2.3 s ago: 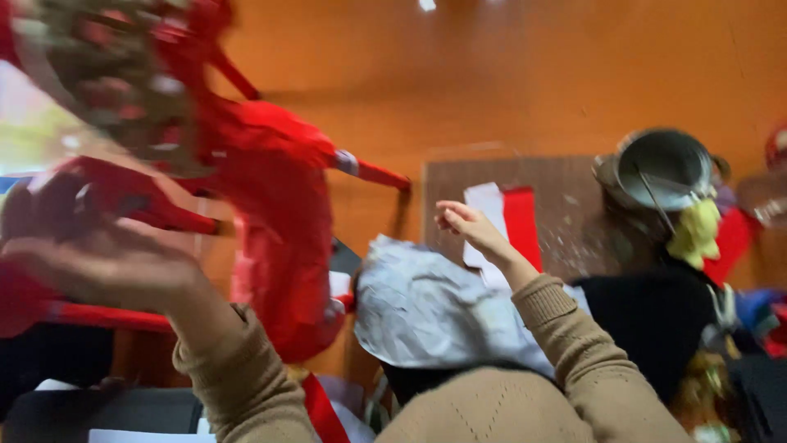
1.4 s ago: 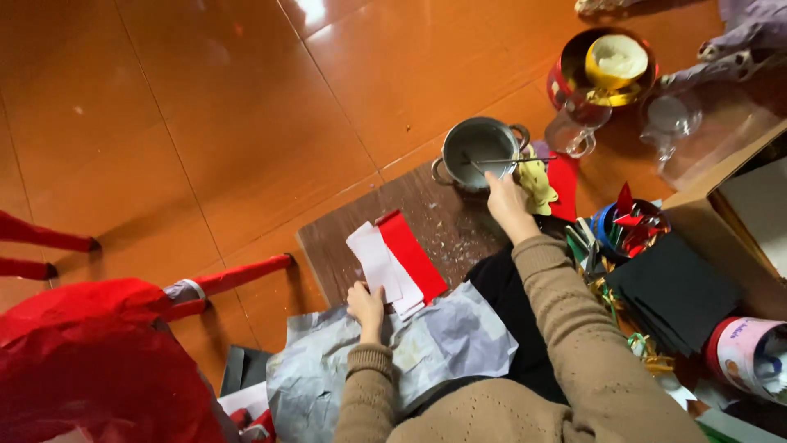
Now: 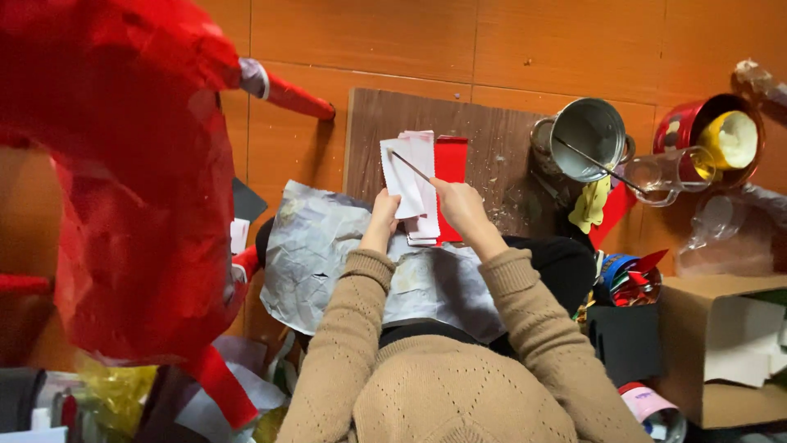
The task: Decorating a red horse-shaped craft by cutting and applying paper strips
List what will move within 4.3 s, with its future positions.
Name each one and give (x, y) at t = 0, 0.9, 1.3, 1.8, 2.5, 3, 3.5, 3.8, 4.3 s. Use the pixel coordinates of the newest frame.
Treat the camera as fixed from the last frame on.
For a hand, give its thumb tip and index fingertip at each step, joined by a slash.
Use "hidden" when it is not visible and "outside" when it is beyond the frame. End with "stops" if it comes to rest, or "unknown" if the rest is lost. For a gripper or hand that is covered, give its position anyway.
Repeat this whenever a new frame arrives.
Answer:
thin glue applicator stick: (413, 167) (417, 239) (424, 185) (422, 174) (434, 152) (499, 246) (596, 166) stops
red paper strip with white back: (401, 178) (397, 174) (401, 180) (402, 180) (404, 179) (412, 169) (440, 155) (437, 157) (477, 205)
left hand: (403, 197)/(399, 184) (394, 184)/(389, 188) (397, 188)/(395, 190) (399, 189)/(395, 192) (399, 188)/(397, 191) (398, 160)/(411, 158) (419, 151)/(430, 145) (417, 153)/(427, 147) (440, 194)/(421, 163)
right hand: (443, 191)/(429, 179) (452, 270)/(437, 254) (451, 226)/(440, 203) (447, 213)/(438, 192) (458, 193)/(451, 174) (510, 257)/(505, 236) (490, 215)/(487, 188) (472, 221)/(467, 200) (482, 205)/(484, 207)

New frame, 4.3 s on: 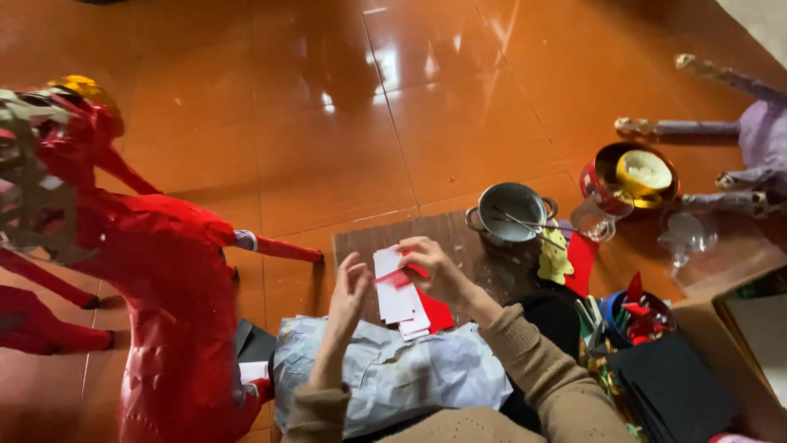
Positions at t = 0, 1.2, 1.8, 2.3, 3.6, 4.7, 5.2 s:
red paper strip with white back: (393, 271) (98, 247) (97, 243) (99, 245) (83, 250) (66, 264) hidden
left hand: (370, 273)/(359, 260) outside/(11, 240) (18, 224)/(32, 220) (18, 219)/(24, 210) (123, 246)/outside outside/(31, 287) (33, 343)/(78, 318)
right hand: (401, 271)/(399, 270) (118, 226)/(118, 226) (99, 217)/(110, 222) (98, 210)/(102, 189) (98, 207)/(104, 203) (104, 269)/(98, 213) (281, 270)/(266, 256)

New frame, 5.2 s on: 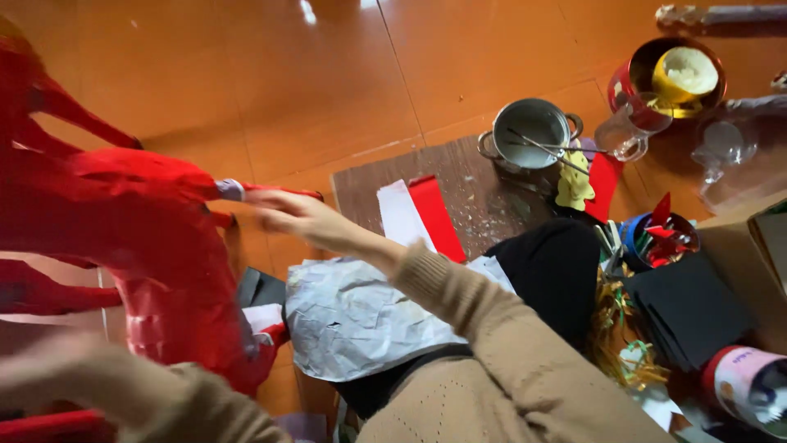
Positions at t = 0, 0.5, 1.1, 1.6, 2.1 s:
thin glue applicator stick: (550, 153) (550, 153) (536, 147) (509, 158) (409, 218)
left hand: outside/(32, 296) (416, 238)/(391, 235) (414, 237)/(393, 228) (395, 234)/(392, 231) (405, 237)/(408, 233)
right hand: (265, 219)/(247, 204) (502, 244)/(493, 239) (546, 176)/(541, 161) (515, 184)/(505, 183) (450, 237)/(432, 225)

